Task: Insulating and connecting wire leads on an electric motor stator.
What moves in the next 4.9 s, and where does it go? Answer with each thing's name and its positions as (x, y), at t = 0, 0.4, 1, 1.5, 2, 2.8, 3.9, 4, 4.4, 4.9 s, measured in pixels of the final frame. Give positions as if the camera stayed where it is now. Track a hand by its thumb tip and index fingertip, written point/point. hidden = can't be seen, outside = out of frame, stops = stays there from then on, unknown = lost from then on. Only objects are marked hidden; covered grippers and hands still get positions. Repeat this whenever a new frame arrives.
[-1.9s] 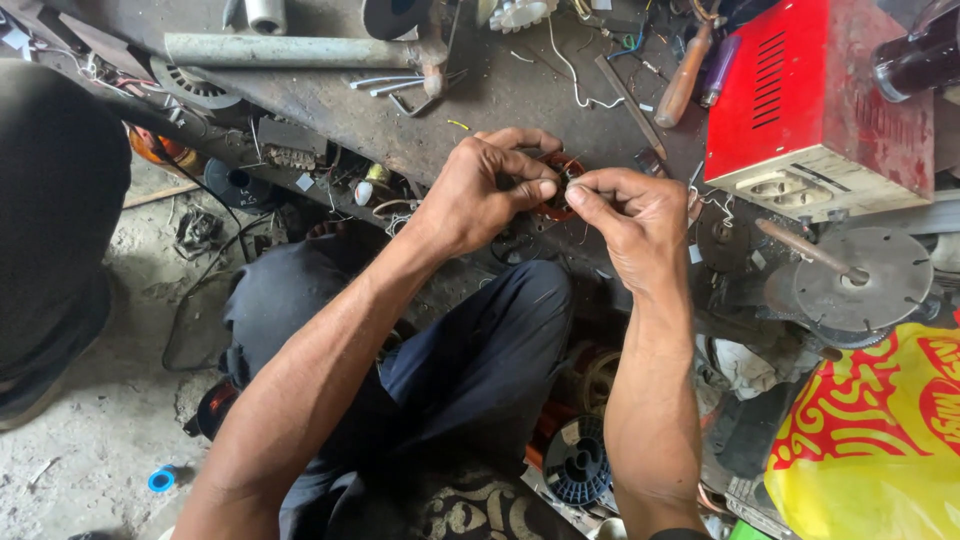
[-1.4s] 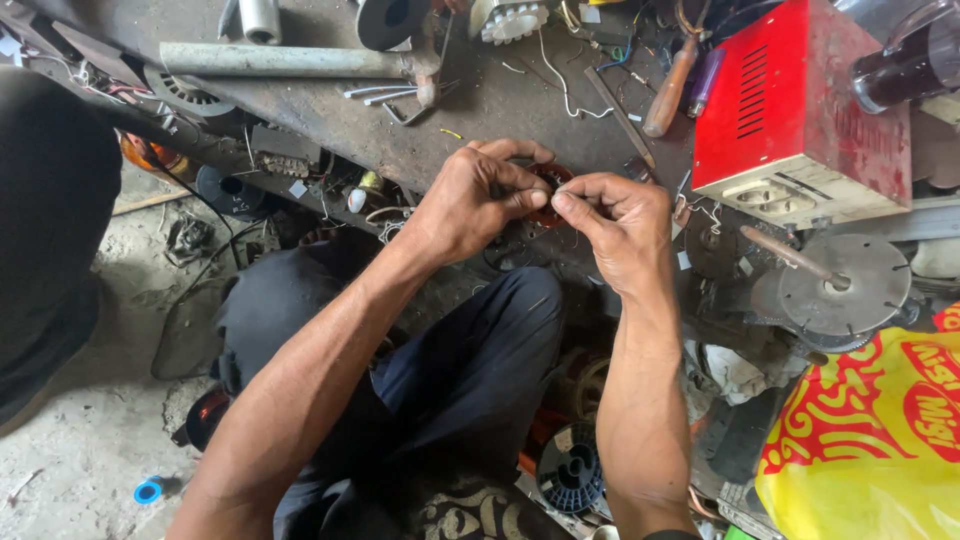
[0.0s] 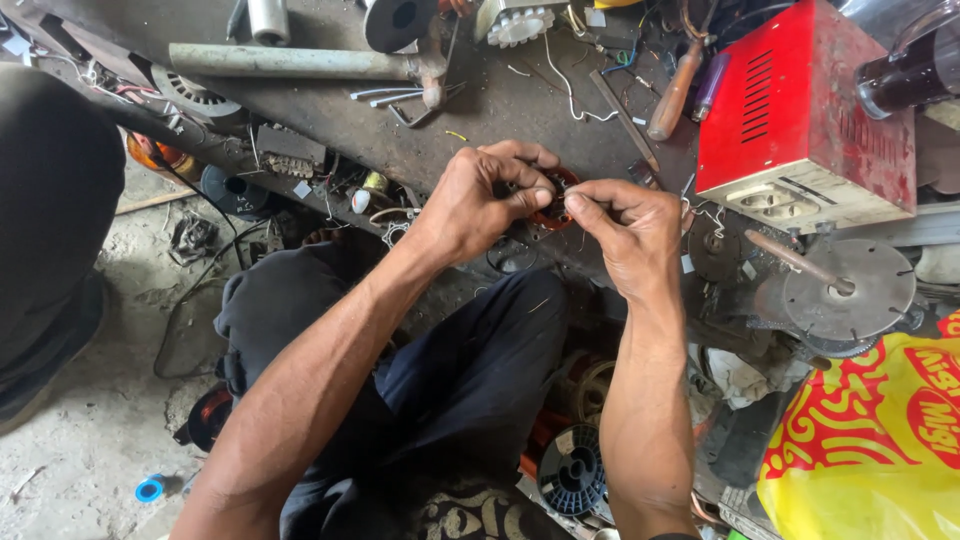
motor stator with copper windings: (549, 197) (555, 197) (550, 198) (552, 199) (567, 199) (589, 191) (589, 191) (582, 192) (562, 198) (555, 197)
thin copper wire lead: (559, 197) (565, 194) (572, 192) (574, 189) (607, 173) (625, 173) hidden hidden (613, 233) (558, 205)
left hand: (552, 202)/(556, 199) (554, 201)/(560, 198) (566, 198)/(566, 194) (565, 184)/(560, 185) (564, 205)/(563, 170) (482, 234)/(483, 228) (593, 218)/(607, 189) (615, 244)/(635, 199) (556, 218)/(559, 211) (553, 219)/(557, 214)
right hand: (567, 198)/(571, 195) (575, 196)/(576, 195) (583, 193)/(583, 190) (581, 194)/(584, 180) (636, 156)/(630, 152) (654, 154)/(652, 147) (649, 187)/(643, 179) (654, 186)/(649, 179) (636, 189)/(640, 165) (559, 206)/(562, 194)

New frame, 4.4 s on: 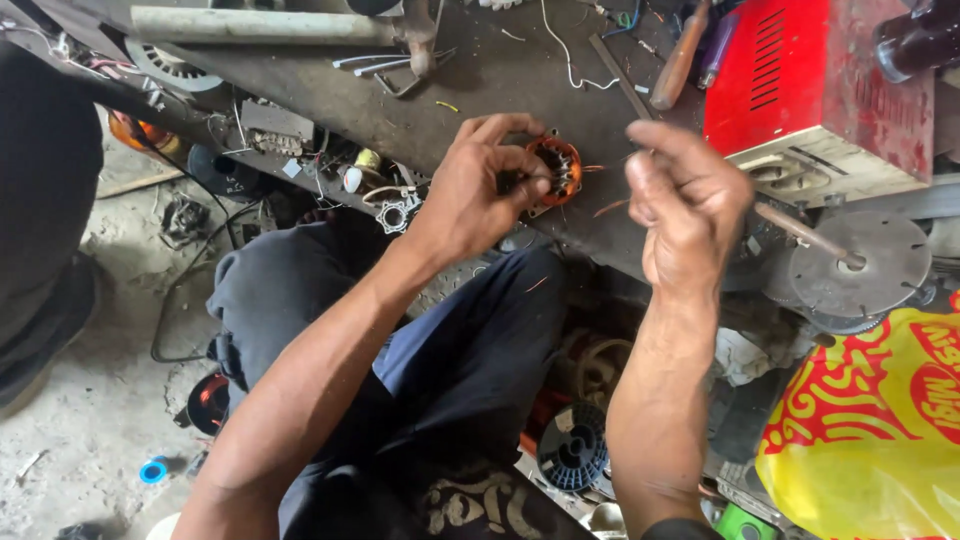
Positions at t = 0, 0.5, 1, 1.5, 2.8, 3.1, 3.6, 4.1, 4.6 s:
motor stator with copper windings: (550, 171) (542, 170) (540, 170) (543, 174) hidden hidden (571, 177) (577, 176) (569, 175)
thin copper wire lead: (605, 207) (546, 179) (552, 177) (596, 186) hidden hidden (606, 210) (639, 228) (621, 234)
left hand: (545, 193)/(548, 185) (542, 194)/(545, 189) (540, 180)/(542, 177) (533, 163)/(533, 163) (626, 191)/(640, 190) (647, 194)/(661, 196) (554, 204)/(605, 168) (572, 219)/(577, 220) (567, 225)/(583, 210)
right hand: (628, 160)/(632, 134) (547, 180)/(551, 167) (562, 180)/(568, 170) (622, 182)/(626, 177) (816, 278)/(868, 257) (693, 282)/(711, 260) (616, 229)/(624, 216) (730, 262)/(736, 251) (587, 241)/(599, 187)

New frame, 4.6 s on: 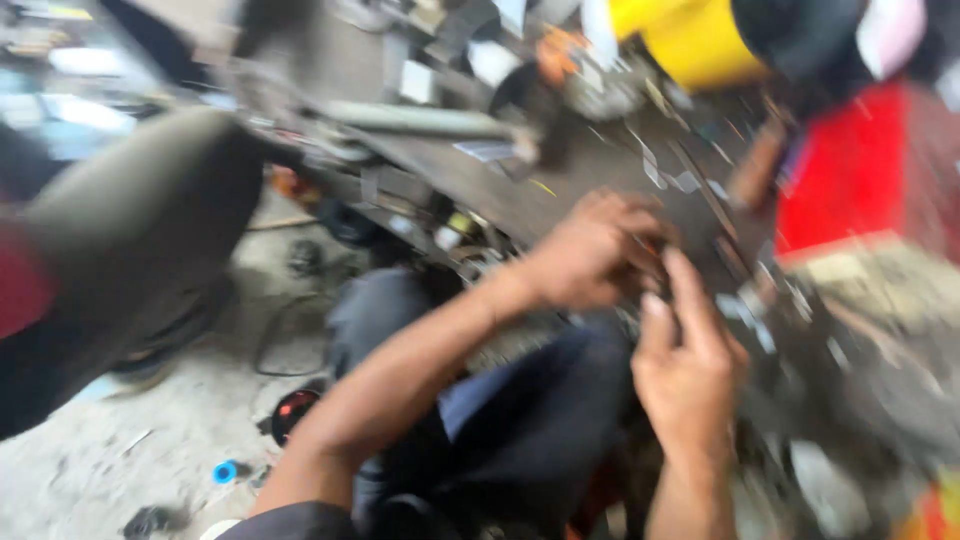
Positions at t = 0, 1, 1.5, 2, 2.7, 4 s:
thin copper wire lead: (691, 310) (660, 314) (635, 274) (645, 270) hidden hidden
left hand: (639, 293)/(656, 281) (629, 272)/(635, 261) (629, 272)/(635, 263) (629, 274)/(638, 265) stops
right hand: (657, 310)/(675, 263) (685, 306)/(691, 298) (646, 282)/(648, 269) (663, 274)/(660, 266) (672, 267)/(673, 259) (663, 282)/(667, 277)

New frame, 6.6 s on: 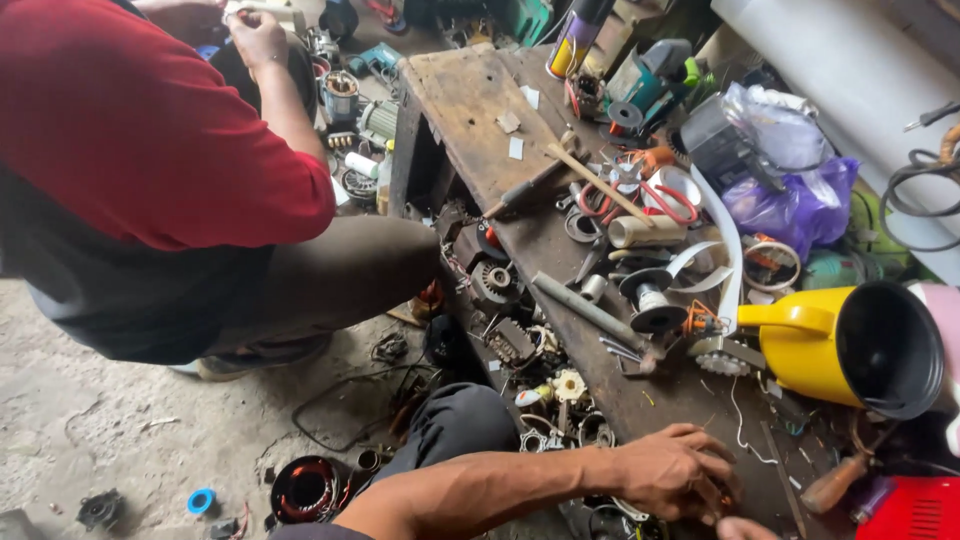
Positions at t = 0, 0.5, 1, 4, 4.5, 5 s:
motor stator with copper windings: (714, 495) (710, 500) (706, 492) (711, 489) (709, 487) (723, 474)
left hand: (701, 520)/(711, 523) (699, 527)/(708, 527) (695, 524)/(704, 521) (700, 516)/(706, 515) (702, 519)/(705, 514) (697, 498)/(716, 505)

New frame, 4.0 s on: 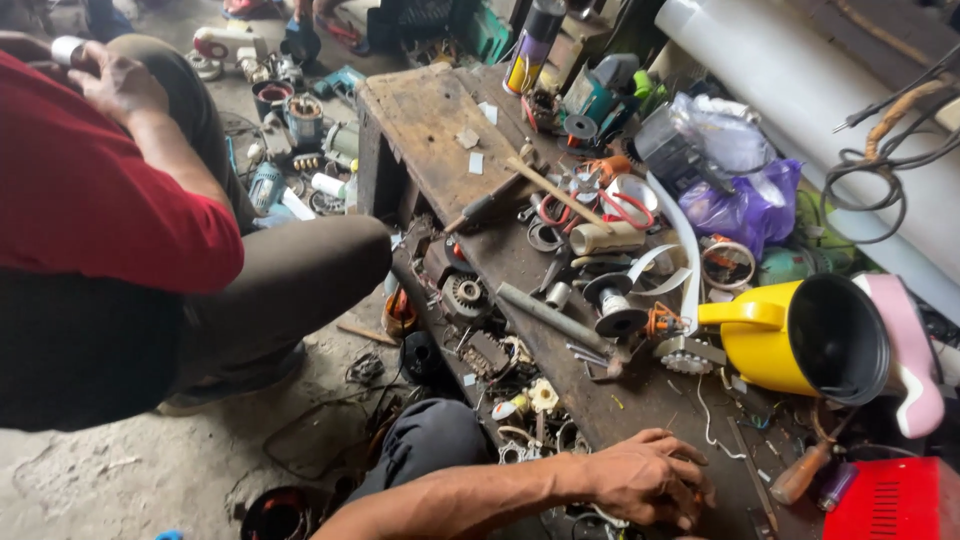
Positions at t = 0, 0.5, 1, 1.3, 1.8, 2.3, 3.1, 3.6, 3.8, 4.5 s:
motor stator with copper windings: (690, 495) (688, 493) (701, 479) (689, 511) (685, 508) (670, 484) stops
thin copper wire lead: hidden hidden hidden hidden hidden hidden (680, 527) (671, 536) outside outside
left hand: (678, 525)/(685, 523) (679, 529)/(683, 522) (673, 507)/(692, 513) (659, 534)/(686, 523) (667, 530)/(689, 524) (673, 488)/(707, 448) outside outside outside outside/(655, 539)

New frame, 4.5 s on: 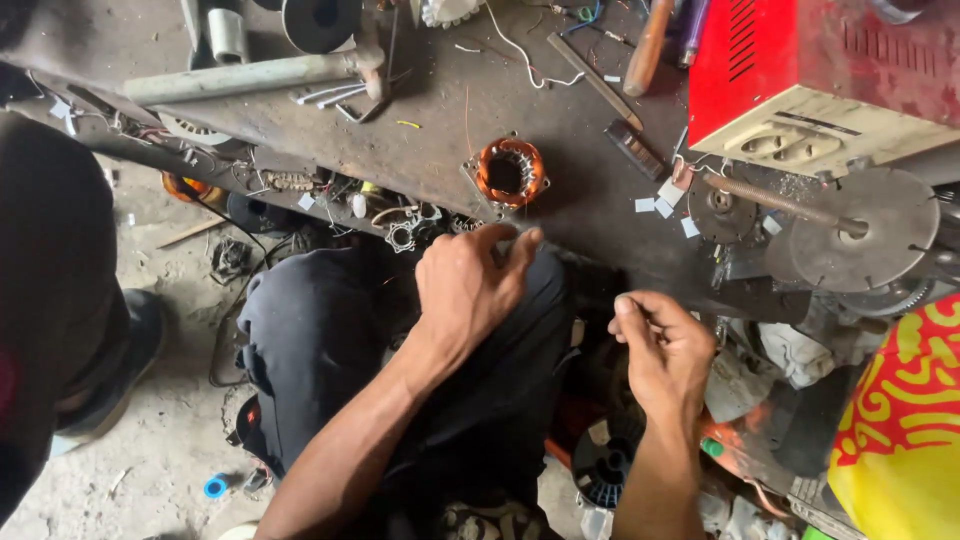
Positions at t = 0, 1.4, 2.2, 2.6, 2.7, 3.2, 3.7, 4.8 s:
thin copper wire lead: (573, 272) (510, 226) (474, 250) (481, 277) (475, 278) (496, 260) (543, 247) (535, 236)
left hand: (535, 242)/(518, 243) (480, 211)/(480, 209) (430, 271)/(430, 280) (410, 317)/(410, 327) (406, 323)/(406, 334) (396, 337)/(398, 342) (484, 176)/(470, 168) (489, 165)/(480, 157)
right hand: (622, 306)/(619, 308) (539, 232)/(537, 226) (515, 231)/(518, 228) (495, 240)/(499, 239) (491, 242)/(496, 242) (503, 251)/(506, 244) (571, 257)/(559, 252) (568, 257)/(553, 252)

